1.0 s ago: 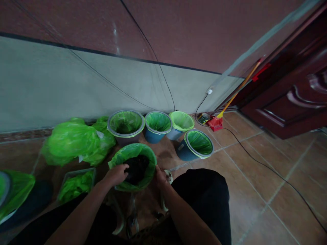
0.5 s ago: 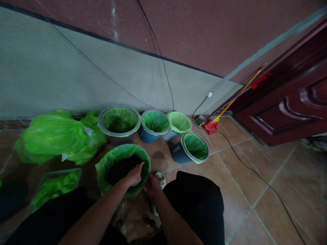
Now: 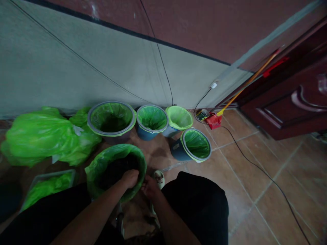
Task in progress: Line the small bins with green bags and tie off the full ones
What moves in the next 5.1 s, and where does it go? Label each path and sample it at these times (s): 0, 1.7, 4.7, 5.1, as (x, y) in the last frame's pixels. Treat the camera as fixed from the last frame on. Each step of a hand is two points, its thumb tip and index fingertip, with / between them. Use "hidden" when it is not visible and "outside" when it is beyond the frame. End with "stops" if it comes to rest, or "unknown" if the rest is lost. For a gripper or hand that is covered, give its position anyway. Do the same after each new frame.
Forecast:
green bin bag holding dark trash: (117, 171) (119, 173) (108, 168) (108, 167)
left hand: (138, 180)/(138, 182) (121, 201)/(126, 193) (118, 178)/(121, 165) (124, 177)/(127, 178)

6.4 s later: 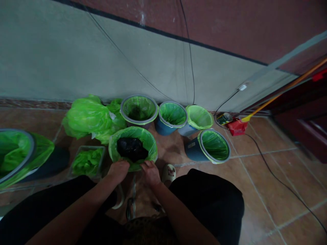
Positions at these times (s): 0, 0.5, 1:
left hand: (125, 170)/(128, 171) (119, 166)/(122, 171) (141, 156)/(141, 149)
right hand: (142, 169)/(139, 168) (153, 166)/(149, 161) unknown

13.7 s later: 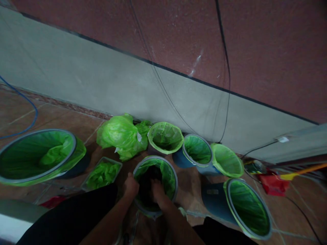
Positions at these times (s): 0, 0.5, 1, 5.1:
grey bin rim ring: (155, 185) (155, 185) (155, 184) (167, 138)
left hand: (133, 182)/(133, 179) (135, 182)/(133, 178) (132, 180)/(130, 177) (135, 188)/(135, 191)
right hand: (151, 192)/(151, 181) (170, 187)/(169, 180) (173, 194)/(174, 191) (166, 193)/(167, 199)

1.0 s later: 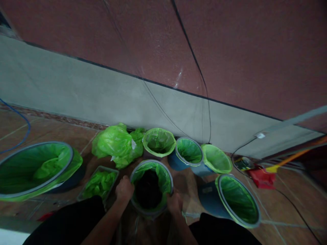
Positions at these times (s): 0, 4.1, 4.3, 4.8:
grey bin rim ring: (151, 187) (161, 142) stops
left hand: (129, 185)/(128, 182) (133, 191)/(133, 193) (136, 183)/(136, 185) (136, 174)/(132, 179)
right hand: (169, 195)/(170, 192) (162, 193)/(163, 198) (164, 184)/(166, 188) unknown

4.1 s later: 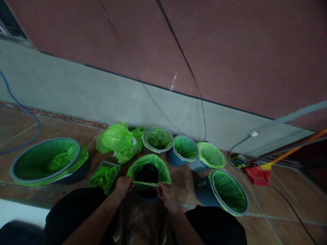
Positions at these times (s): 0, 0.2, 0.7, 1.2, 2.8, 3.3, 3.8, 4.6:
left hand: (133, 180)/(133, 181) (135, 173)/(135, 174) (135, 165)/(132, 170) (138, 161)/(137, 164) (122, 165)/(122, 167) unknown
right hand: (158, 183)/(159, 187) (160, 175)/(161, 178) unknown

